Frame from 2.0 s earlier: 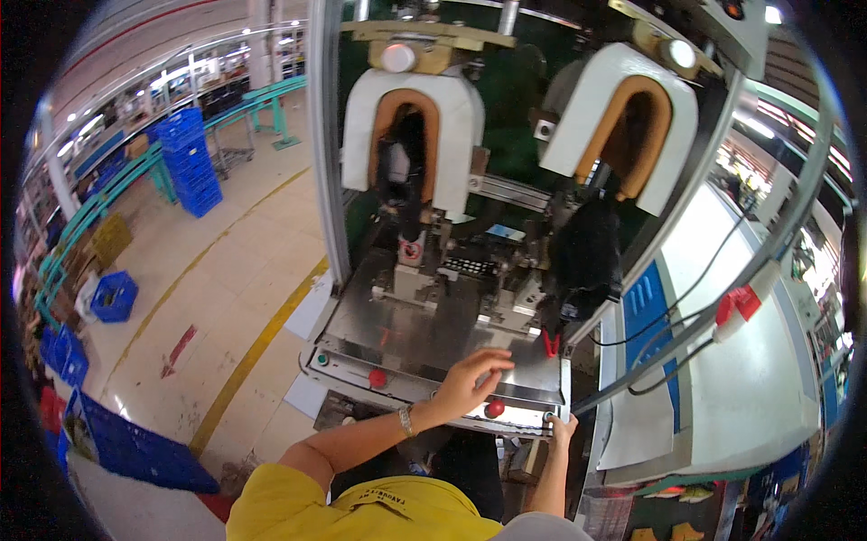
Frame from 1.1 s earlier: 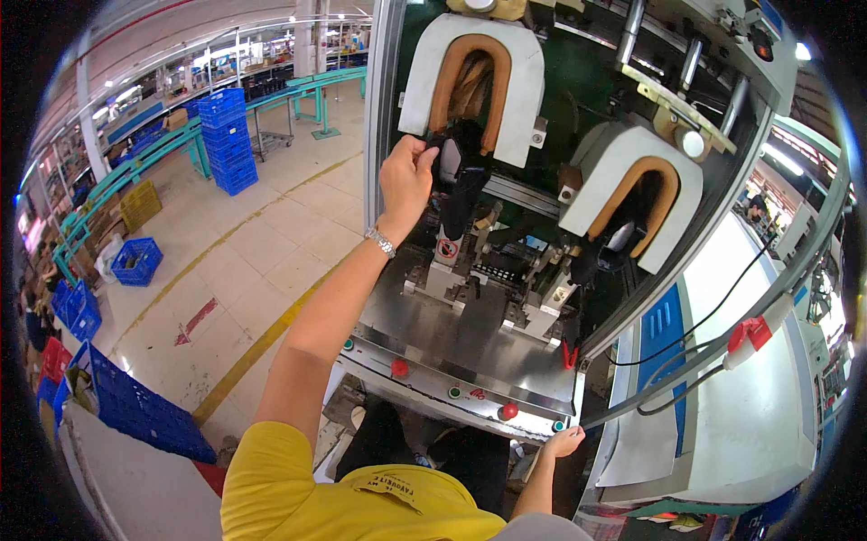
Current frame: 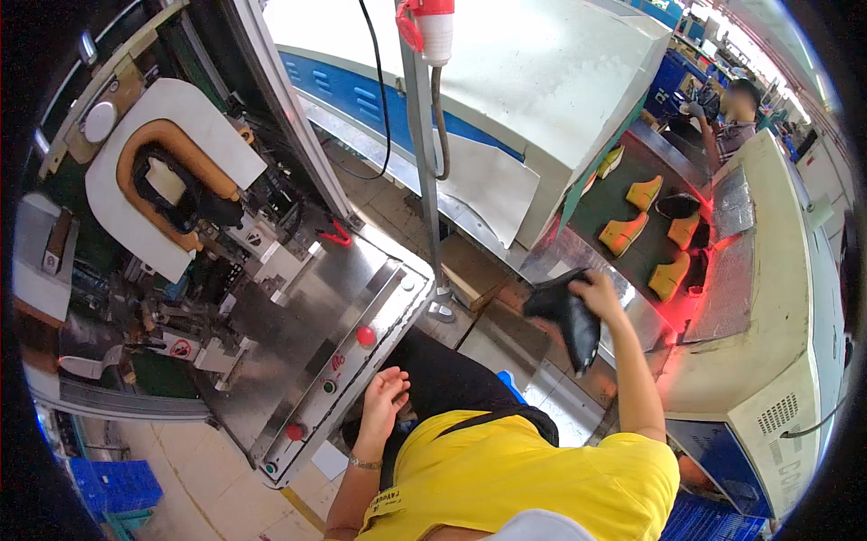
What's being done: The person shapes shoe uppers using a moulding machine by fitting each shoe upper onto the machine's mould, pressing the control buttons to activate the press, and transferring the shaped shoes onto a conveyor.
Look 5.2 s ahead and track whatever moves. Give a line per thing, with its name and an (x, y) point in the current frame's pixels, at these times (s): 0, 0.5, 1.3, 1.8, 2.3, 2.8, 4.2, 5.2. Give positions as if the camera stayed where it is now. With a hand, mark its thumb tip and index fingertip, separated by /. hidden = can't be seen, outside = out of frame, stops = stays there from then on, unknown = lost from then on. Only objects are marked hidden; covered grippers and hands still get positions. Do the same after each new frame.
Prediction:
black leather shoe upper: (566, 314) (603, 203) stops
black leather shoe upper: (677, 206) (677, 206) (677, 206) (677, 206) hidden hidden hidden (629, 234)
left hand: (397, 378)/(397, 370) (364, 376)/(360, 371) (332, 375)/(320, 366) (334, 378)/(321, 367) (341, 363)/(324, 353) (344, 361)/(323, 349) (343, 371)/(328, 360) (316, 375)/(309, 364)
right hand: (574, 283)/(579, 282) (532, 271)/(534, 278) (415, 255)/(419, 251) (416, 255)/(419, 250) (425, 237)/(430, 233) (414, 240)/(422, 234) (426, 250)/(428, 243) (628, 256)/(626, 262)

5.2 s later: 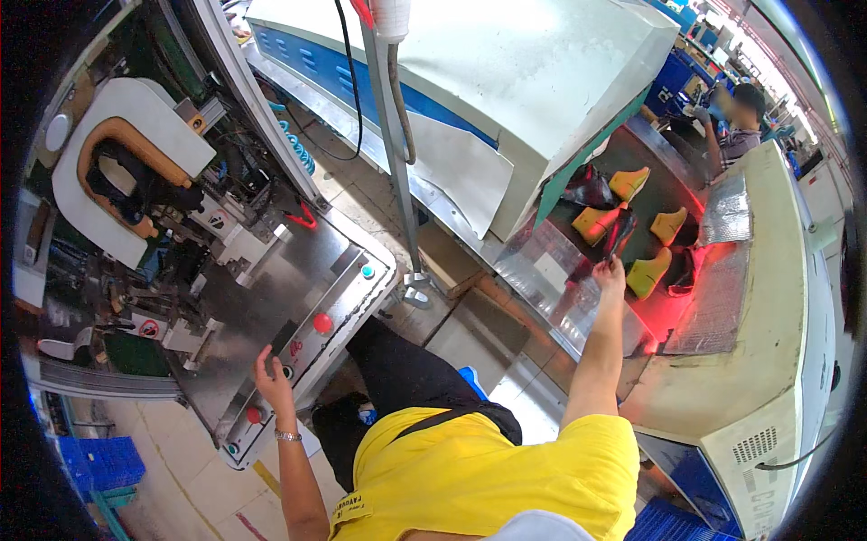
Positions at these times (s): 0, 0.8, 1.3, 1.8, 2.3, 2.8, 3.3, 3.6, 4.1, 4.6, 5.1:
black leather shoe upper: (618, 233) (227, 375) (78, 439) (62, 373) (70, 349) (61, 379) (58, 350) (55, 384) (78, 374) (72, 364) (62, 359)
left hand: (277, 359)/(272, 348) (278, 325)/(295, 313) (86, 375)/(83, 366) (70, 332)/(68, 325) (70, 317)/(71, 310) (99, 376)/(84, 374) (106, 360)/(85, 343) (105, 360)/(86, 346) (102, 356)/(78, 347) (103, 357)/(87, 347) (117, 359)/(91, 346)
right hand: (616, 256)/(614, 262) (393, 370)/(320, 336) (100, 316)/(101, 314) (72, 285)/(72, 284) (76, 258)/(79, 258) (133, 298)/(133, 301) (139, 277)/(150, 284) (110, 310)/(111, 323) (139, 338)/(144, 349) (155, 317)/(157, 328) (138, 289)/(136, 300)

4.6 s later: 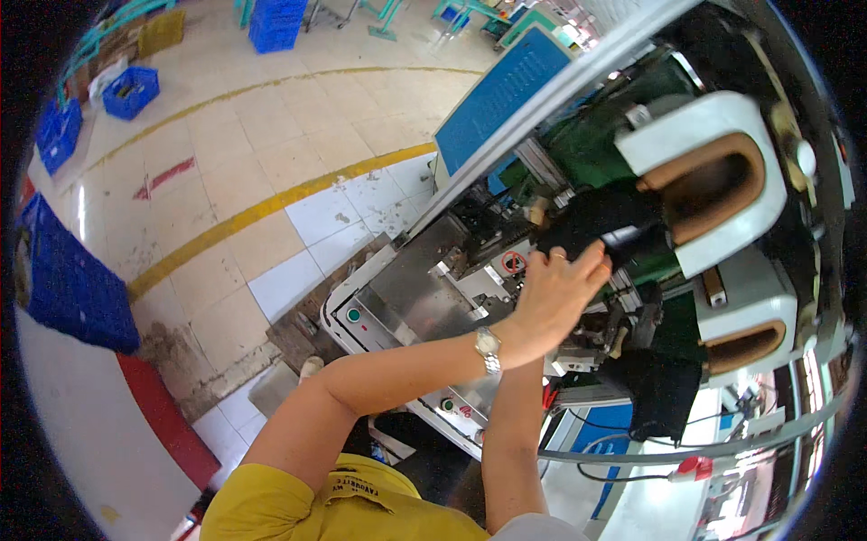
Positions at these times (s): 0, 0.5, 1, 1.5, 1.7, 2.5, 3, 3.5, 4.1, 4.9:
black leather shoe upper: (657, 390) (657, 390) (657, 390) (657, 390) (666, 398) (548, 524) outside outside stops
black leather shoe upper: (603, 230) (615, 223) (629, 229) (640, 261) stops
left hand: (582, 281)/(599, 262) (561, 283)/(592, 260) (568, 279)/(594, 257) (336, 303)/(330, 271) (330, 290)/(320, 257) (527, 515)/(528, 505) (463, 500)/(463, 493) (467, 472)/(468, 464) (475, 487)/(483, 481) (457, 473)/(465, 468)
right hand: (520, 265)/(507, 260) (552, 256)/(542, 248) (542, 257)/(537, 252) (647, 460)/(658, 460) (678, 425)/(693, 418) outside/(537, 515) outside outside outside outside

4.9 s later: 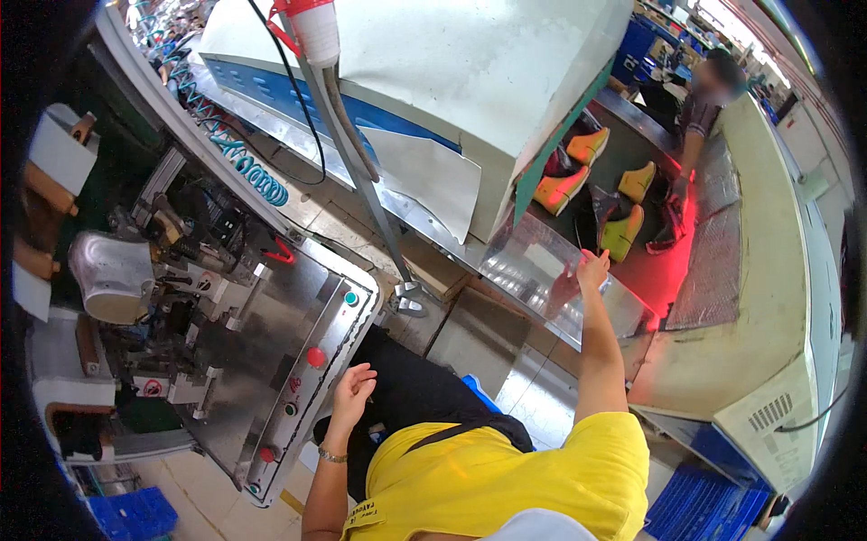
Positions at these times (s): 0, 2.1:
black leather shoe upper: (592, 220) (152, 239)
left hand: (371, 384)/(368, 368) (98, 283)/(92, 272)
right hand: (580, 259)/(584, 248) (140, 197)/(139, 199)

